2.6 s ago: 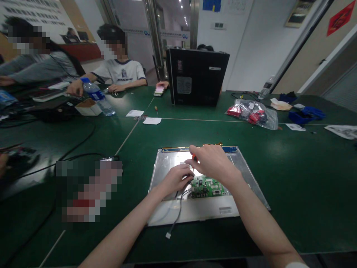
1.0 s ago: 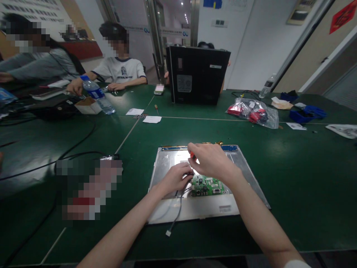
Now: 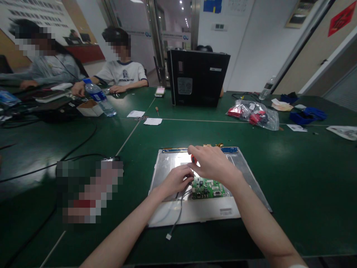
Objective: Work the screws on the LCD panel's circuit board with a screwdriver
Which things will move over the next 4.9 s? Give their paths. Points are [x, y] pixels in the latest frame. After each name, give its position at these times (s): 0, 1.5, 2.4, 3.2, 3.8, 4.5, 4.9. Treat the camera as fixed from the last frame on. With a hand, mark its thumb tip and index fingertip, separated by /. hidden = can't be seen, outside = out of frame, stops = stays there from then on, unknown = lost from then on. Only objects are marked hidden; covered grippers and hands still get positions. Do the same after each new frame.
orange and black screwdriver: [194, 160] [194, 160] [217, 149] [252, 183] [250, 195] [247, 197] [247, 198]
left hand: [192, 178]/[193, 179] [191, 179]/[193, 179] [185, 168]/[188, 164] [181, 169]/[182, 171] [190, 195]/[193, 196] stops
right hand: [192, 162]/[193, 159] [191, 162]/[192, 158] [210, 150]/[214, 146] [251, 179]/[251, 180] [251, 191]/[250, 193] [247, 194]/[246, 194] [247, 194]/[247, 195]

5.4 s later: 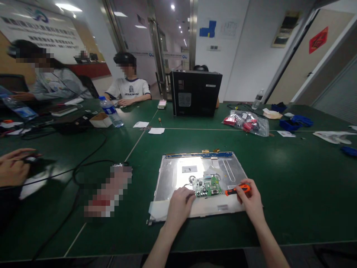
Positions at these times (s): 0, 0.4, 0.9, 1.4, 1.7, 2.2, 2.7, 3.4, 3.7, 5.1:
orange and black screwdriver: [237, 191] [212, 173] [201, 176] [200, 176] [198, 177] [194, 179] hidden hidden hidden [196, 179]
right hand: [236, 187]/[240, 185] [206, 171]/[211, 173] [195, 173]/[197, 177] [194, 174]/[197, 178] [192, 175]/[194, 178] [193, 181]/[191, 179] [193, 189]/[191, 185] [196, 189]/[192, 184] [193, 185]/[191, 181] [197, 182]/[195, 178]

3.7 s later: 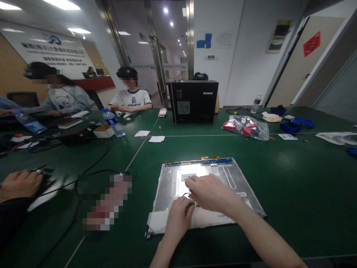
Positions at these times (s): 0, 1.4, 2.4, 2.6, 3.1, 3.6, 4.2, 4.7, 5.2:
right hand: [192, 194]/[190, 190] [196, 191]/[194, 187] [196, 191]/[195, 185] [194, 189]/[193, 183] [195, 190]/[193, 185] [196, 191]/[193, 187] [195, 189]/[194, 185] [195, 192]/[194, 188] [195, 193]/[193, 189]

